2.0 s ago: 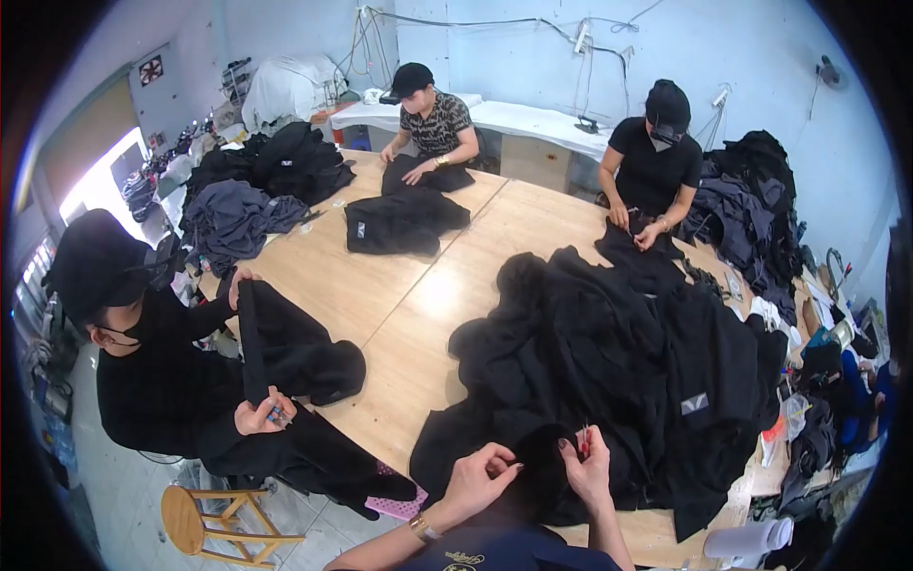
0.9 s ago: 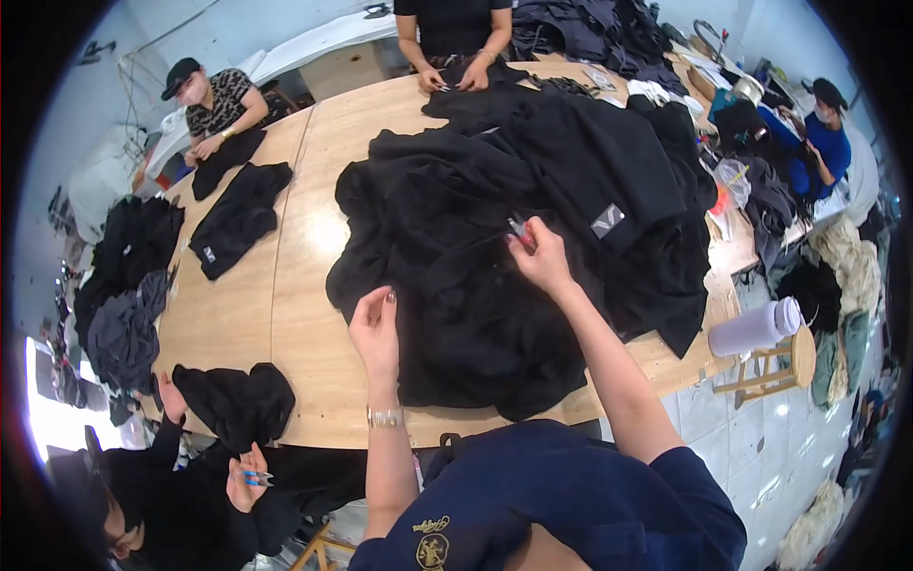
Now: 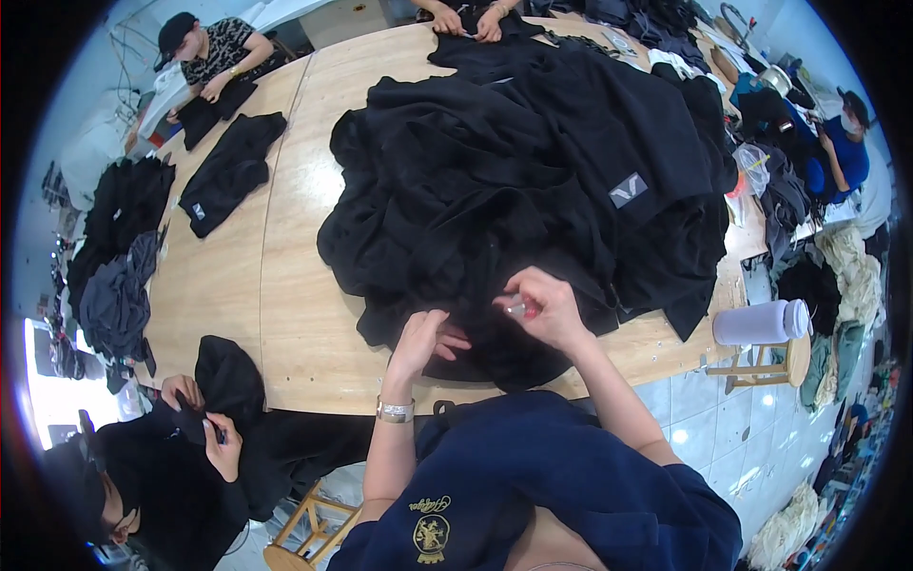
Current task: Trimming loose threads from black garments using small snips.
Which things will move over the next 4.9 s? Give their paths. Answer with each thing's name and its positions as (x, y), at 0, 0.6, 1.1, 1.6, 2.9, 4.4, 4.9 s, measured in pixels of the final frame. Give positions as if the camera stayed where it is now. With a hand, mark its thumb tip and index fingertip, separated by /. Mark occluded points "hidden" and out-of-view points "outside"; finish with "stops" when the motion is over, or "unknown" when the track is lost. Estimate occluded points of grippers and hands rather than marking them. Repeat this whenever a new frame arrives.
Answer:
red thread snips: (519, 307) (511, 316) (564, 319) (579, 261) (565, 268) (542, 233) (542, 239)
black garment with elastic waistband: (478, 314) (475, 298) (483, 298) (484, 295) (466, 301) stops
left hand: (443, 308)/(459, 324) (398, 279)/(432, 257) (411, 310)/(377, 308) (471, 287)/(498, 296) (438, 312)/(439, 294) (385, 268)/(416, 235) (405, 281)/(397, 234)
right hand: (500, 304)/(521, 298) (512, 307)/(527, 309) (540, 312)/(563, 322) (542, 274)/(554, 284) (514, 281)/(545, 298) (496, 244)/(529, 248) (498, 252)/(528, 262)

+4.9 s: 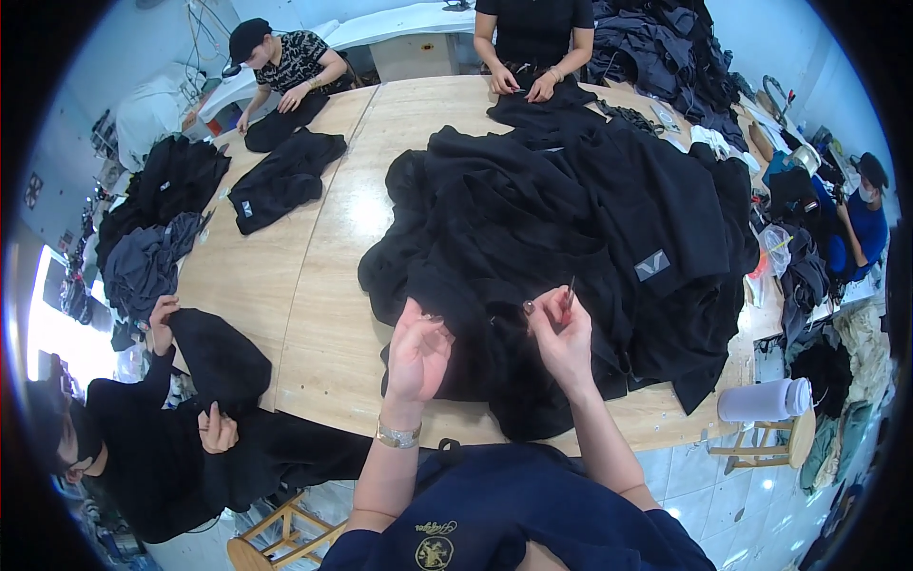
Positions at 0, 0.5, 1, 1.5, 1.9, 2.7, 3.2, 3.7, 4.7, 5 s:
red thread snips: (568, 300) (539, 330) (541, 327) (599, 341) (578, 328) (563, 356) (519, 334) (549, 341) (617, 287) (612, 296)
black garment with elastic waistband: (488, 343) (488, 334) (506, 362) (506, 344) (513, 350) (508, 358) (505, 360) (506, 360) (523, 374) (527, 373)
left hand: (438, 318)/(438, 274) (459, 329)/(448, 279) (493, 305)/(496, 316) (416, 304)/(435, 286) (473, 311)/(474, 313) (462, 316)/(480, 312) (464, 317)/(479, 309) (453, 317)/(479, 314) (476, 328)/(482, 305) (513, 329)/(504, 348)
right hand: (526, 306)/(552, 320) (506, 329)/(526, 329) (517, 344)/(532, 341) (552, 369)/(579, 364) (564, 337)/(558, 352) (528, 341)/(538, 329) (510, 346)/(530, 342) (512, 341)/(540, 330) (580, 313)/(601, 315) (577, 314)/(595, 315)

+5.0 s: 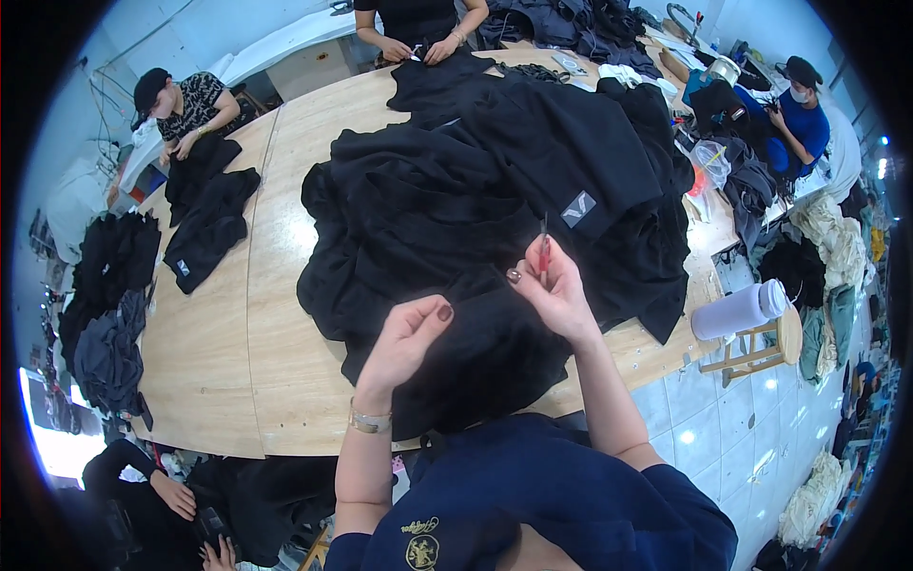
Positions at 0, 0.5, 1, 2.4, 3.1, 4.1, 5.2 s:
red thread snips: (544, 250) (496, 282) (618, 211) (482, 281) (477, 302) (511, 262) (472, 312)
black garment with elastic waistband: (478, 350) (457, 370) (449, 346) (454, 356) (464, 350) (461, 352) (445, 364)
left hand: (451, 310)/(448, 331) (465, 305)/(449, 317) (337, 301)/(330, 329) (447, 308)/(421, 283) (447, 307)/(401, 266) (426, 298)/(412, 271) (430, 307)/(435, 307)
right hand: (512, 277)/(531, 274) (473, 309)/(488, 297) (571, 233)/(599, 240) (461, 307)/(474, 293) (473, 313)/(495, 317) (476, 283)/(499, 282) (451, 320)/(460, 319)

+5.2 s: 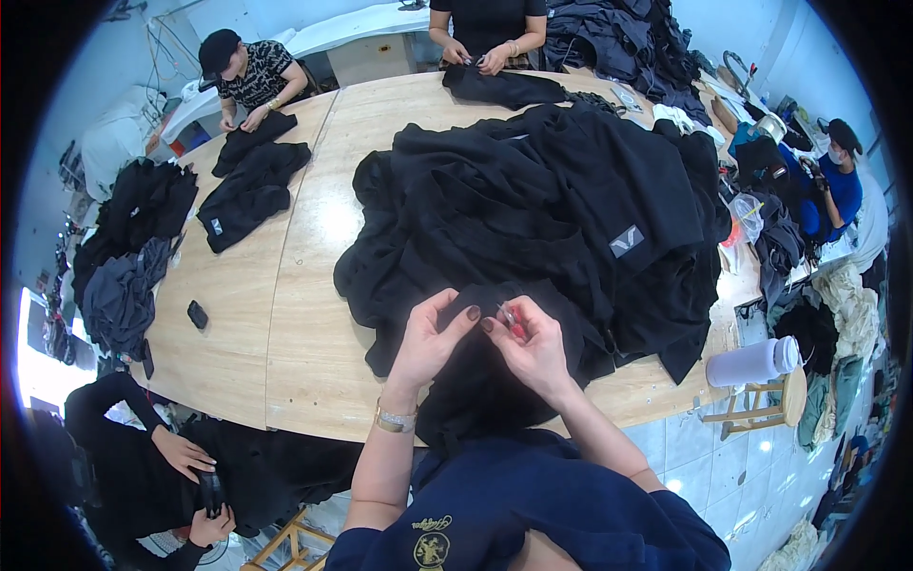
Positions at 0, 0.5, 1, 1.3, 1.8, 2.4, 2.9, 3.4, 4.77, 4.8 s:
red thread snips: (512, 323) (523, 330) (510, 326) (511, 326) (567, 288) (561, 303) (574, 285) stops
black garment with elastic waistband: (478, 368) (472, 362) (478, 368) (479, 371) (483, 346) (473, 351) (471, 336) (483, 348) (487, 337) (488, 338)
left hand: (475, 311)/(478, 312) (467, 302)/(469, 303) (475, 310)/(475, 314) (479, 310)/(477, 314) (404, 264)/(388, 245) (416, 384)/(419, 399) (373, 344)/(363, 332) (397, 503)/(409, 501) (418, 437)/(429, 433) (417, 435)/(428, 431)
right hand: (491, 327)/(500, 328) (504, 343)/(518, 333) (500, 337)/(523, 332) (504, 338)/(527, 337) (559, 296)/(561, 311) (533, 298)/(550, 301) (557, 287)/(570, 294) stops

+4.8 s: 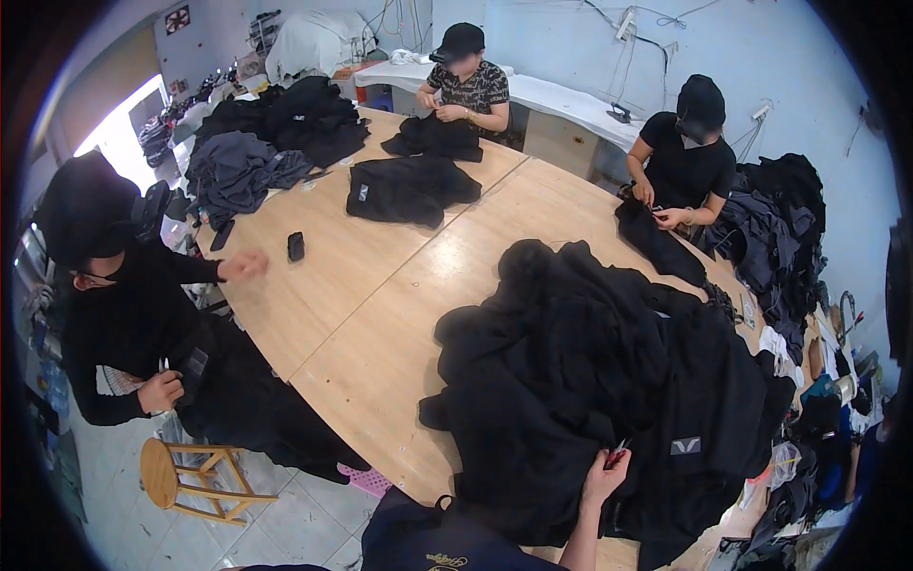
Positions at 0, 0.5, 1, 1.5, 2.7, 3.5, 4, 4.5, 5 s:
red thread snips: (615, 454) (620, 451) (632, 448) (641, 446) (620, 463) (622, 432) (629, 466) (535, 454) (542, 451)
black garment with elastic waistband: (525, 450) (531, 451) (542, 454) (529, 452) (511, 448) (514, 452) (537, 469) (523, 471) (523, 470)
left hand: (404, 480)/(413, 483) (399, 479)/(409, 482) (489, 431)/(483, 411) (455, 451)/(462, 444) (425, 428)/(423, 420) (408, 455)/(393, 446) (520, 441)/(521, 427) stops
right hand: (606, 448)/(609, 461) (608, 445)/(613, 451) (620, 445)/(626, 448) (619, 445)/(635, 455) (610, 443)/(615, 457) (595, 427)/(614, 435) (611, 458)/(617, 464) (527, 462)/(544, 471) (533, 459)/(550, 467)

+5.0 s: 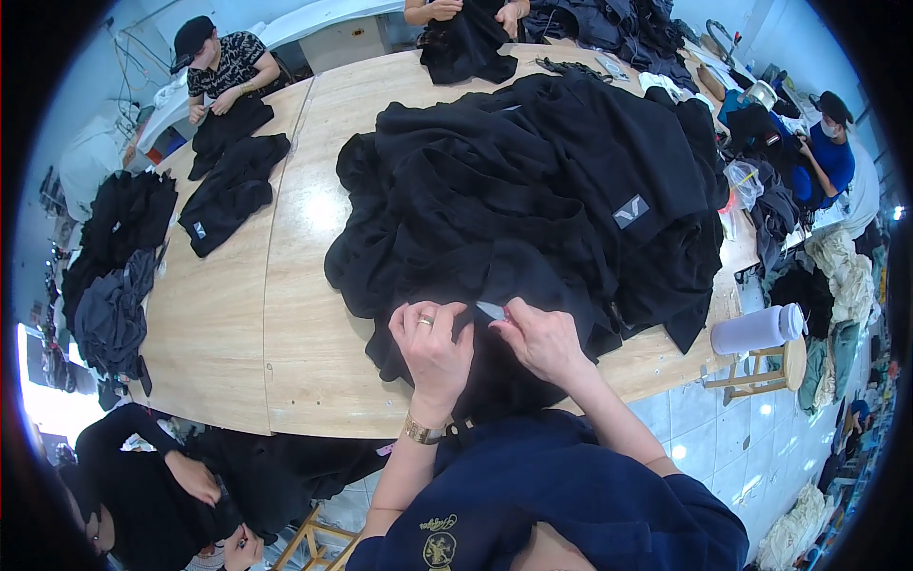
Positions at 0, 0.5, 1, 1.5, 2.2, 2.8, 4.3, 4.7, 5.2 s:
red thread snips: (495, 313) (512, 286) (500, 292) (493, 321) (558, 280) (487, 314) (463, 285) (519, 308) (508, 307)
black garment with elastic waistband: (492, 343) (493, 342) (493, 339) (491, 341) (468, 343) (477, 346) (468, 338) (471, 320) (473, 324)
left hand: (465, 322)/(458, 311) (471, 326)/(460, 316) (478, 325)/(462, 317) (470, 321)/(459, 315) (372, 341)/(365, 337) (462, 372)/(452, 363) (421, 359)/(416, 346) (408, 320)/(451, 308) (399, 319)/(425, 302)
right hand: (492, 327)/(515, 321) (487, 301)/(495, 305) (485, 305)/(493, 307) (488, 333)/(507, 332) (548, 285)/(547, 295) (458, 353)/(483, 336) (471, 298)/(472, 285) (483, 303)/(497, 295) (478, 324)/(501, 315)

